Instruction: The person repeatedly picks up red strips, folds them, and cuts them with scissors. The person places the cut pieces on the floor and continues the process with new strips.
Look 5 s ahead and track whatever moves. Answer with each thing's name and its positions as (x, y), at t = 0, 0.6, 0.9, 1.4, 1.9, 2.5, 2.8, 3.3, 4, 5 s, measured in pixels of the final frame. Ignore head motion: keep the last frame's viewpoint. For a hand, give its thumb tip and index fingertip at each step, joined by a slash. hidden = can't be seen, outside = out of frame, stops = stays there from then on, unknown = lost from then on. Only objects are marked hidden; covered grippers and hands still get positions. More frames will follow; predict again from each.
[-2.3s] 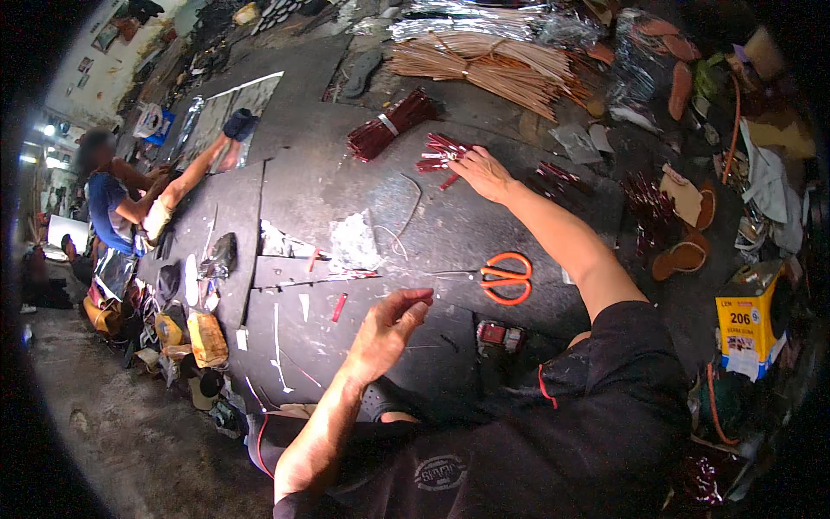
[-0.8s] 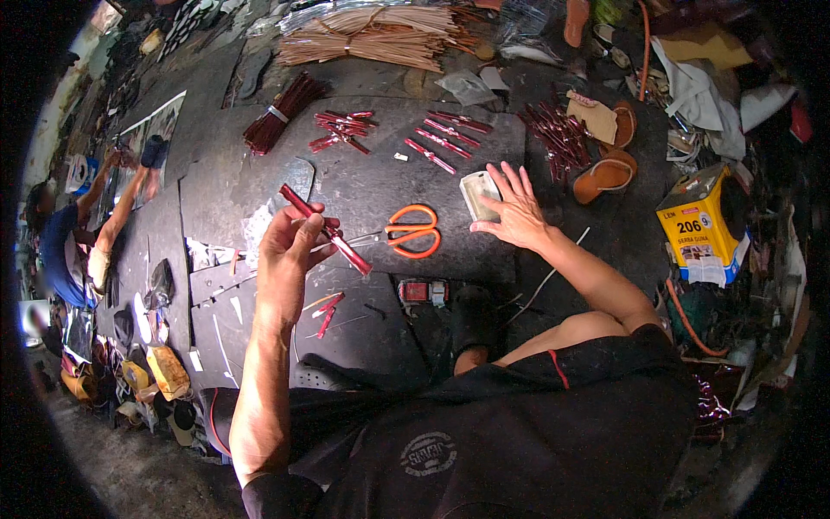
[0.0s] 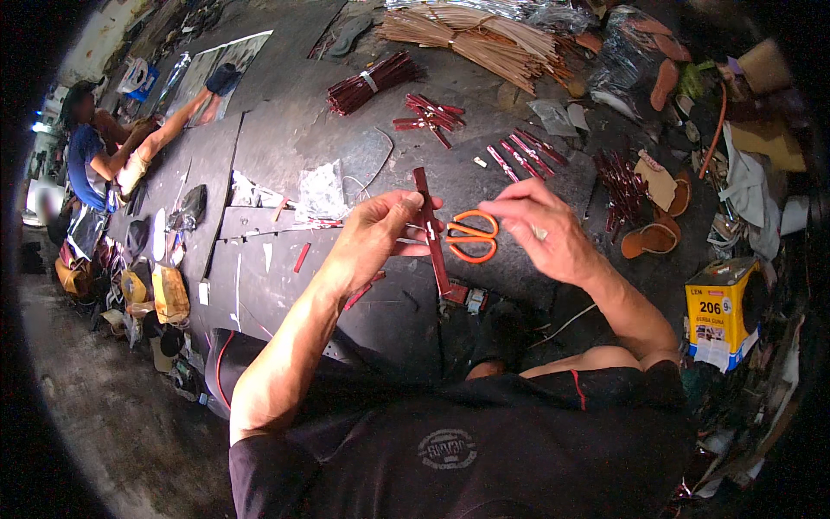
dark red strip with silver buckle: (431, 231) (425, 241) (425, 241) (430, 244) (415, 211) (549, 135) (541, 132) (550, 138) stops
dark red strip with silver buckle: (436, 131) (436, 131) (436, 131) (436, 131) (436, 131) (436, 131) (436, 131) (440, 123) (427, 184) (450, 209)
left hand: (417, 195)/(433, 206) (415, 204)/(434, 219) (418, 203)/(435, 219) (423, 206)/(440, 221) (390, 185)/(409, 188) (410, 216)/(418, 210) (397, 215)/(403, 210) (391, 220)/(398, 215) (421, 182)/(428, 188) (431, 182)/(438, 191)
right hand: (510, 223)/(492, 211) (460, 258)/(431, 254) (465, 257)/(435, 254) (464, 240)/(437, 234) (455, 239)/(447, 205) (564, 144)/(565, 131) (548, 141)/(552, 127) (449, 143)/(448, 125) (512, 195)/(510, 171) (532, 251)/(553, 239)

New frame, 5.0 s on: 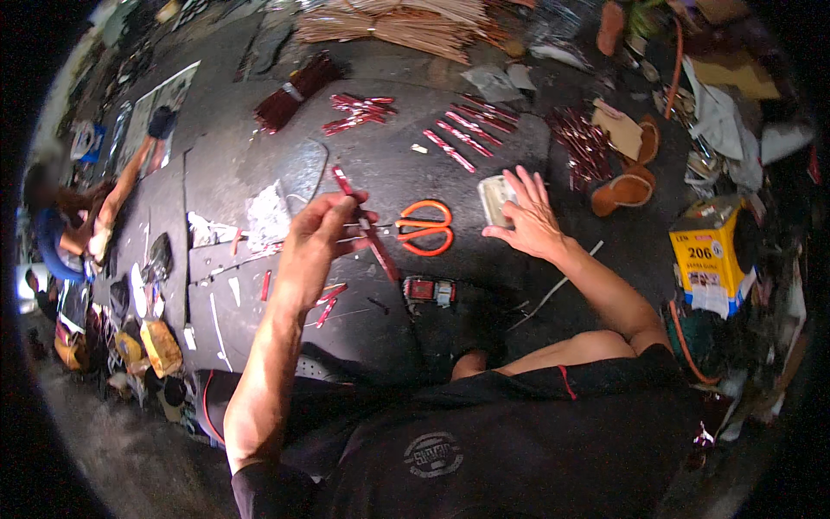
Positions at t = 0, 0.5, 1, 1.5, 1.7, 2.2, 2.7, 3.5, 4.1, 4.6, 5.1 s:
dark red strip with silver buckle: (366, 224) (359, 242) (342, 252) (356, 237) (366, 234) (332, 228) (183, 297) (166, 328) (220, 240) (408, 97) (523, 116)
left hand: (347, 196)/(363, 200) (356, 205)/(380, 212) (348, 211)/(374, 218) (339, 202)/(362, 213) (344, 199)/(366, 211) (331, 189)/(360, 198) (244, 210)/(289, 208) (213, 238)/(257, 238) (209, 216)/(237, 201) (259, 220)/(272, 195) (273, 233)/(281, 213)
right hand: (490, 233)/(512, 214) (422, 237)/(386, 228) (410, 249)/(378, 253) (494, 235)/(500, 198) (490, 237)/(496, 198) (495, 225)/(512, 214) (336, 224)/(275, 228) (299, 268)/(244, 296) (299, 248)/(272, 212) (446, 110)/(447, 89) (539, 132)/(547, 120)

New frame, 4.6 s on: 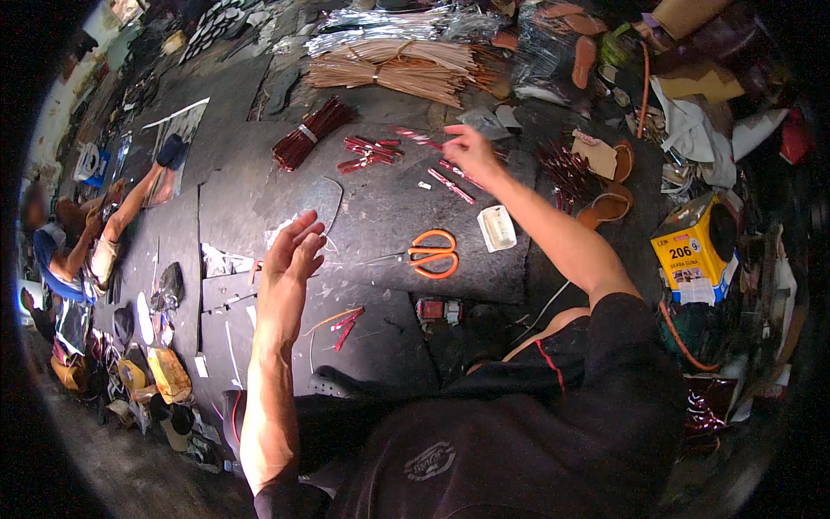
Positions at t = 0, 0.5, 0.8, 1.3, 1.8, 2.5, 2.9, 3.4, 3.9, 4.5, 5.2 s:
dark red strip with silver buckle: (420, 139) (511, 151) stops
dark red strip with silver buckle: (357, 163) (357, 163) (357, 163) (357, 163) (357, 163) (357, 163) (358, 166) (361, 162) (300, 210) (320, 223) (331, 238)
left hand: (312, 234)/(315, 218) (321, 247)/(322, 234) (330, 240)/(328, 229) (328, 245)/(329, 232) (308, 254)/(311, 238) (285, 254)/(282, 240) (276, 262)/(271, 246) (280, 264)/(275, 250) (308, 216)/(306, 214) (311, 216)/(322, 215) (313, 220)/(330, 219)
right hand: (448, 149)/(447, 131) (526, 164)/(532, 152) (525, 195)/(517, 181) (532, 232)/(521, 219) (515, 172)/(510, 155) (379, 165)/(372, 158) (378, 162)/(369, 155) (376, 161)/(367, 147) (336, 216)/(325, 178) (499, 244)/(505, 218) (485, 254)/(506, 241)

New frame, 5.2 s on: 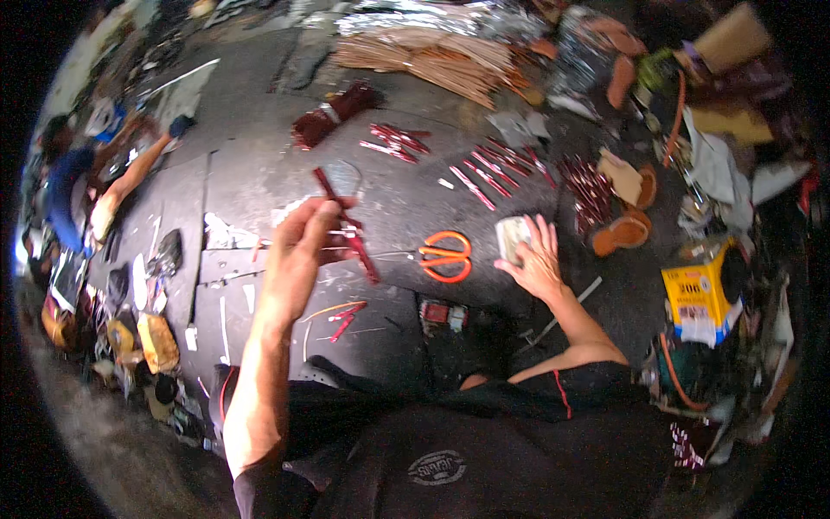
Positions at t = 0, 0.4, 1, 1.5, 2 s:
dark red strip with silver buckle: (348, 226) (322, 232) (305, 263) (317, 263) (322, 260)
left hand: (329, 202)/(347, 203) (329, 199)/(357, 206) (327, 220)/(353, 228) (334, 220)/(360, 233) (341, 220)/(365, 231)
right hand: (499, 260)/(521, 249) (469, 204)/(444, 193) (387, 247)/(346, 245) (397, 260)/(359, 264) (397, 259)/(363, 259)

